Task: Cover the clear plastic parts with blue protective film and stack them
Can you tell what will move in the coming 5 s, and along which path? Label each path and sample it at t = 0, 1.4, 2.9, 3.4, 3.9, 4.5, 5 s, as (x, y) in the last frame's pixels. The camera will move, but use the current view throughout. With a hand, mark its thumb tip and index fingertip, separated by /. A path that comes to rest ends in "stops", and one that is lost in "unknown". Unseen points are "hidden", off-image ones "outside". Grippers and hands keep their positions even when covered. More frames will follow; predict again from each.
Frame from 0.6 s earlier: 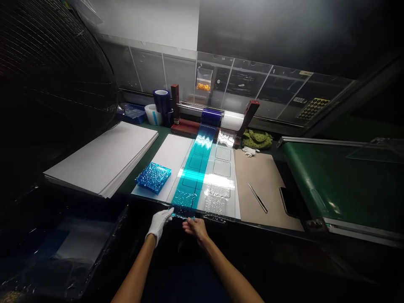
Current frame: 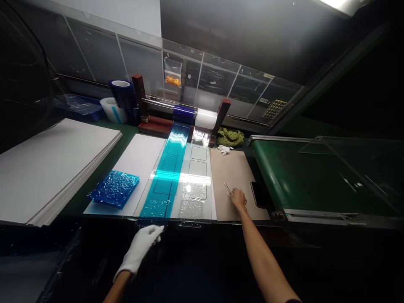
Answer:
slim metal craft knife: (230, 191) (200, 200) (192, 194) (205, 188) (211, 202) (202, 202) (154, 192)
film-covered clear plastic part: (191, 210) (191, 210) (190, 208) (179, 183) (168, 174) (164, 184) (165, 187)
left hand: (163, 226)/(162, 236) (180, 232)/(179, 212) (176, 210)/(181, 212) (169, 185)/(167, 185) (157, 159)/(155, 158) (155, 169)/(152, 166) (148, 207)/(147, 197)
right hand: (231, 191)/(231, 190) (208, 197)/(205, 201) (198, 193)/(194, 196) (208, 191)/(206, 191) (215, 206)/(213, 205) (207, 206)/(204, 204) (162, 191)/(160, 194)

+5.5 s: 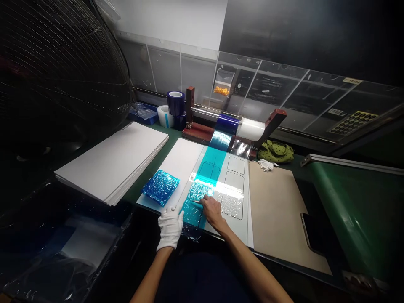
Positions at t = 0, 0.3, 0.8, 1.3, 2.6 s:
slim metal craft knife: (198, 202) (213, 210) (227, 227) (245, 235) (253, 228)
blue film-covered plastic part: (192, 214) (192, 214) (192, 217) (163, 197) hidden
right hand: (204, 201)/(201, 205) (220, 209)/(216, 212) (234, 226)/(229, 225) (247, 234)/(247, 228) (205, 193)/(205, 189)

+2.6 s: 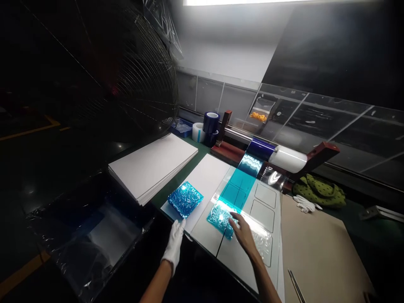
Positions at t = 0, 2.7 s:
stack of blue film-covered parts: (186, 199) (204, 163)
right hand: (231, 217)/(230, 212) (233, 160)/(237, 141)

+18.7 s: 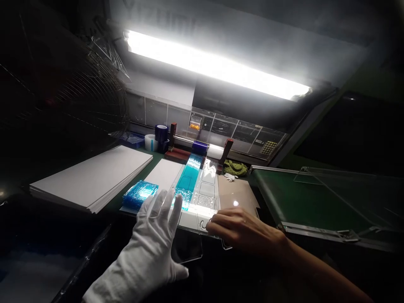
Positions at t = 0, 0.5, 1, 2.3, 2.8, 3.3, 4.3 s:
clear plastic plate: (184, 238) (171, 239) (160, 238) (185, 216) (202, 200) (193, 206) (176, 242)
clear plastic plate: (234, 221) (223, 220) (211, 233) (222, 211) (231, 189) (229, 191) (224, 185)
curly clear plastic sprue: (205, 225) (193, 222) (184, 226) (201, 213) hidden hidden hidden
left hand: (194, 264)/(179, 196) (170, 246)/(164, 198) (173, 261)/(157, 201) (185, 238)/(194, 199) (207, 207)/(193, 187) (199, 202)/(196, 202) (185, 273)/(177, 211)
right hand: (213, 226)/(214, 234) (235, 248)/(220, 184) (219, 262)/(206, 199) (234, 243)/(221, 196) (228, 202)/(237, 185) (229, 206)/(230, 205) (207, 226)/(199, 225)

